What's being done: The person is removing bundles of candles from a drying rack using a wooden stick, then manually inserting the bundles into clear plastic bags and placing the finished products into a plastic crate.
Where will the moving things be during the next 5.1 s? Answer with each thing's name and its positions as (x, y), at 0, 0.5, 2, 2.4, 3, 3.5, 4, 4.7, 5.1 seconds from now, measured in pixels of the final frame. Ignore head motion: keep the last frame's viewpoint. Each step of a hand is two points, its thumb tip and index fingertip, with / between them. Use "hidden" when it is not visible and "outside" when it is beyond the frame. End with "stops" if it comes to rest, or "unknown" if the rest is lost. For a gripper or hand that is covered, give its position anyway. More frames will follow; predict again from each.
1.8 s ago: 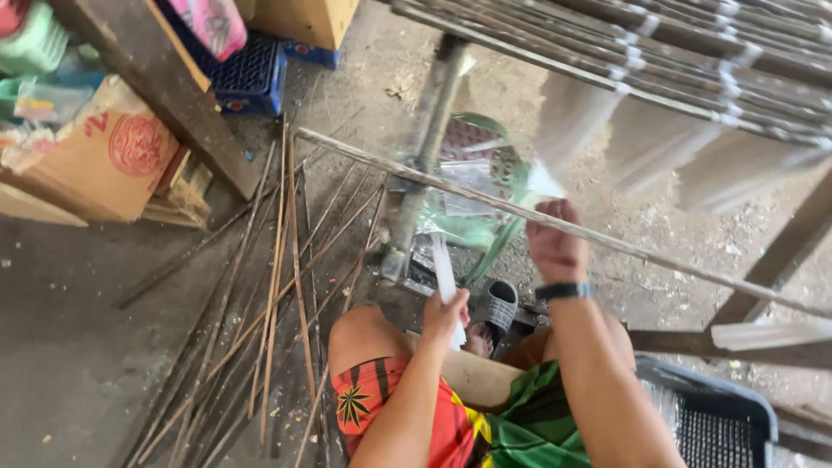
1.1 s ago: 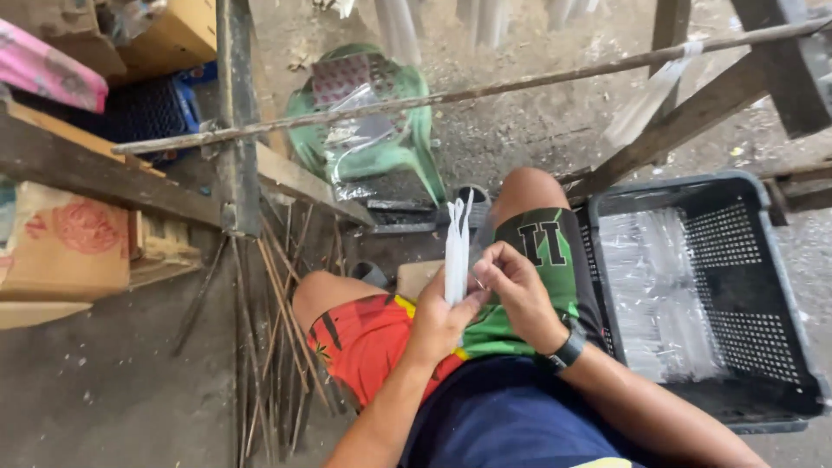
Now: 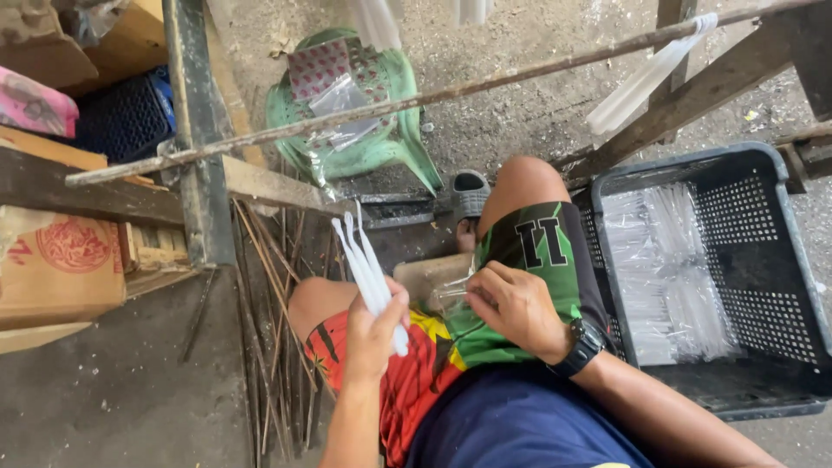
bundle of white candles: (373, 286) (441, 334) (422, 249) (495, 260) (519, 245) (456, 274) (444, 278) (566, 254) (600, 256)
clear plastic bag: (451, 289) (429, 239) (413, 253) (495, 263) (518, 249) (456, 282) (445, 286) (569, 258) (605, 261)
left hand: (404, 293)/(403, 292) (463, 346)/(462, 350) (418, 287)/(418, 261) (496, 336)/(480, 274) (521, 351)/(499, 267) (451, 323)/(457, 299) (439, 325)/(441, 301) (511, 320)/(503, 306) (515, 316)/(500, 308)
right hand: (465, 293)/(471, 292) (438, 239)/(423, 235) (478, 286)/(462, 279) (494, 252)/(468, 255) (507, 251)/(496, 253) (470, 327)/(470, 258) (490, 293)/(484, 240) (562, 260)/(540, 233) (648, 237)/(567, 228)

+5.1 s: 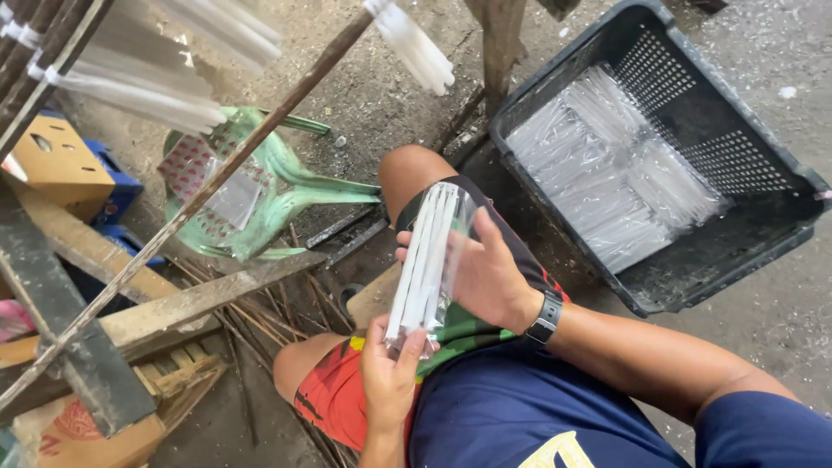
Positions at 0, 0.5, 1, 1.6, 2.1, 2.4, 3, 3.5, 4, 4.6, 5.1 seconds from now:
bundle of white candles: (424, 264) (464, 249) (519, 226) (689, 204) (645, 245) (642, 243) (675, 221) hidden hidden hidden hidden
clear plastic bag: (430, 266) (474, 252) (525, 232) (696, 207) (650, 247) (646, 244) (678, 221) hidden hidden hidden hidden
bundle of white candles: (416, 47) (416, 47) (416, 47) (416, 47) (416, 47) (416, 47) (416, 47) (412, 51) (408, 55) (460, 199) (640, 148)
long wooden stick: (234, 159) (234, 159) (234, 159) (234, 159) (234, 159) (234, 159) (234, 159) (234, 159) (292, 113) (369, 206) (485, 183)
left hand: (420, 329)/(410, 324) (450, 332)/(446, 319) (465, 318)/(457, 304) (505, 286)/(497, 265) (505, 271)/(498, 254) (502, 271)/(496, 256) (468, 305)/(469, 283) (408, 300)/(413, 283) (184, 239)/(150, 226) (211, 396)/(207, 383) unknown
right hand: (480, 209)/(412, 234) (477, 223)/(429, 218) (500, 230)/(474, 217) (679, 197)/(680, 206) (635, 246)/(643, 259) (635, 255)/(651, 260) (470, 198)/(462, 185) (354, 122)/(287, 48) (384, 59)/outside (426, 162)/(396, 155) outside

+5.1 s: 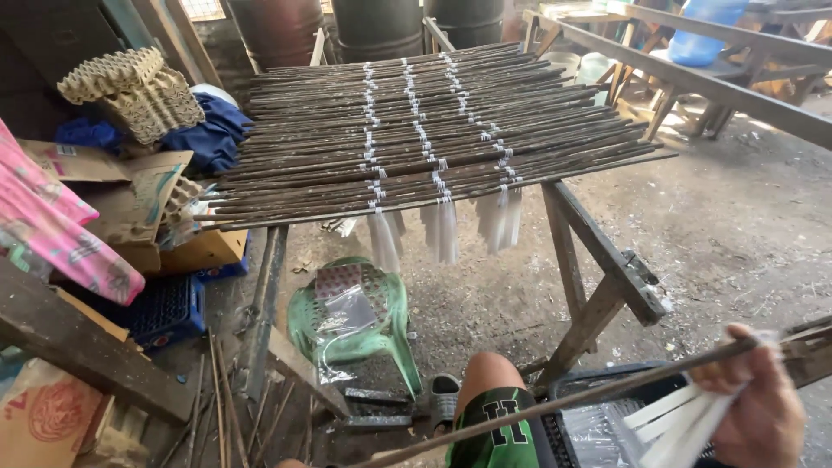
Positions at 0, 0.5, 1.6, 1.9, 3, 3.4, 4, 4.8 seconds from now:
bundle of white candles: (686, 419) (634, 418) (375, 433) (369, 426) (396, 437) (394, 453) outside (417, 461)
clear plastic bag: (330, 361) (330, 361) (335, 367) (353, 367) (410, 437) (419, 423) (421, 389) (418, 437)
long wooden stick: (559, 406) (119, 399) outside outside outside outside outside hidden
right hand: (770, 350)/(730, 334) (671, 337)/(671, 349) (350, 380)/(356, 375) (376, 386)/(376, 393) (420, 462)/(420, 441) (434, 419)/(432, 419) (421, 436)/(410, 433) outside

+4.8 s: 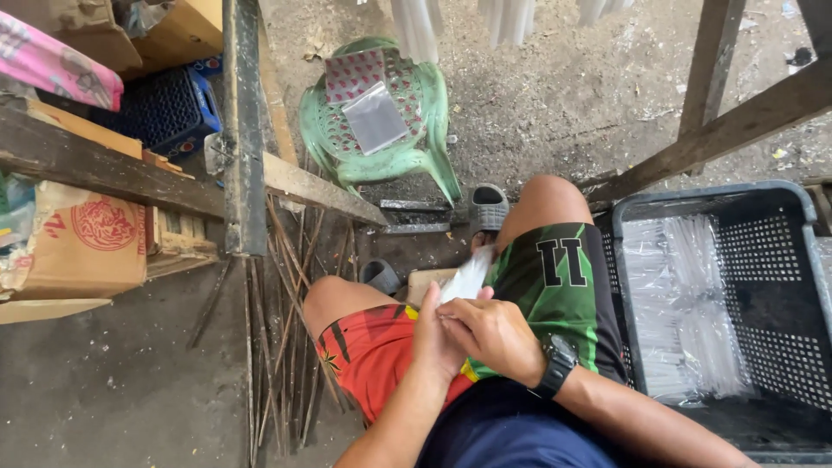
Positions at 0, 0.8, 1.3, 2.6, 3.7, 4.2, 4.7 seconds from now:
bundle of white candles: (465, 283) (486, 286) (491, 300) (513, 286) (690, 268) (670, 253) (670, 253)
clear plastic bag: (471, 276) (494, 296) (493, 303) (511, 297) (689, 263) (670, 253) (670, 253)
left hand: (431, 283)/(472, 284) (475, 331)/(479, 309) (483, 346)/(490, 335) (532, 325)/(526, 292) (495, 308)/(495, 298) (527, 300)/(525, 305) (478, 302)/(479, 300)
right hand: (448, 323)/(445, 318) (506, 279)/(490, 265) (517, 269)/(502, 253) (614, 292)/(589, 273) (742, 279)/(743, 261) (679, 281)/(666, 274) (587, 55)/(581, 39)

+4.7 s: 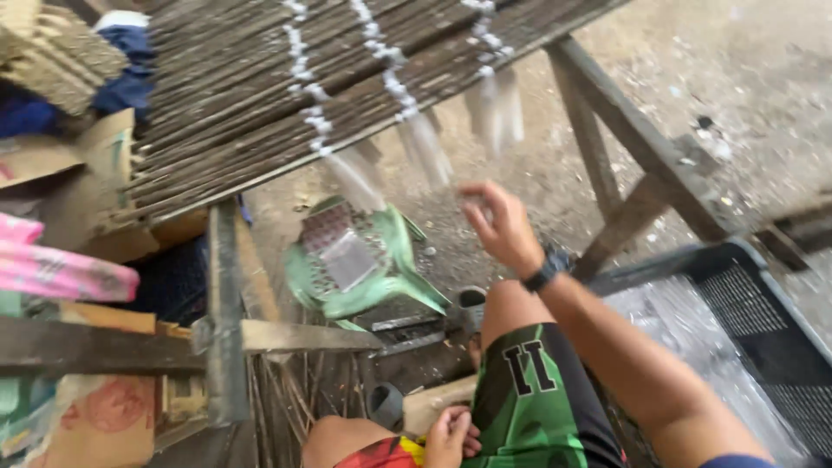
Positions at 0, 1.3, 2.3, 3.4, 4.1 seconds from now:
long wooden stick: (390, 124) (452, 229) (444, 201) (465, 185) (460, 242)
bundle of white candles: (354, 179) (421, 293) (200, 330) (88, 353) (434, 406)
bundle of white candles: (426, 152) (484, 209) (450, 272) (492, 241) (416, 275)
bundle of white candles: (497, 113) (531, 203) (551, 207) (609, 194) (514, 245)
left hand: (466, 414)/(468, 411) (406, 307)/(409, 303) (119, 355)/(132, 346) (32, 394)/(43, 384) (403, 437)/(419, 430)
right hand: (465, 205)/(460, 193) (439, 252)/(449, 234) (445, 222)/(459, 207) (501, 205)/(512, 188) (390, 385)/(376, 351)

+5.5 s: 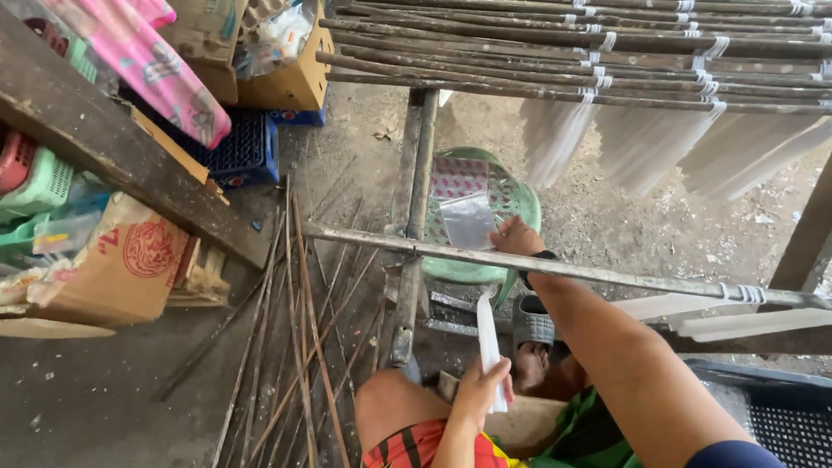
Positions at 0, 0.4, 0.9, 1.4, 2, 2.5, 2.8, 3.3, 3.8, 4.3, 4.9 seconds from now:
bundle of white candles: (490, 354) (494, 353) (492, 353) (492, 350) (492, 352) (469, 346) (467, 350) (529, 394) (535, 416) outside (555, 461)
clear plastic bag: (469, 221) (469, 222) (469, 220) (470, 213) (470, 181) (502, 253) (522, 357) (585, 455) outside (646, 442) (624, 441)
left hand: (508, 359)/(508, 368) (512, 360)/(511, 367) (511, 359)/(510, 367) (512, 358)/(508, 364) (511, 360)/(509, 365) (492, 356)/(492, 362) (495, 370)/(487, 367) (558, 441)/(547, 436) (567, 444)/(556, 446) outside outside
right hand: (489, 234)/(507, 232) (509, 224)/(507, 232) (509, 225)/(507, 235) (510, 188)/(503, 195) (496, 144)/(496, 141) (515, 236)/(510, 236) (532, 340)/(534, 330) (577, 459)/(576, 433) (604, 447)/(601, 440) (644, 436)/(622, 420) outside

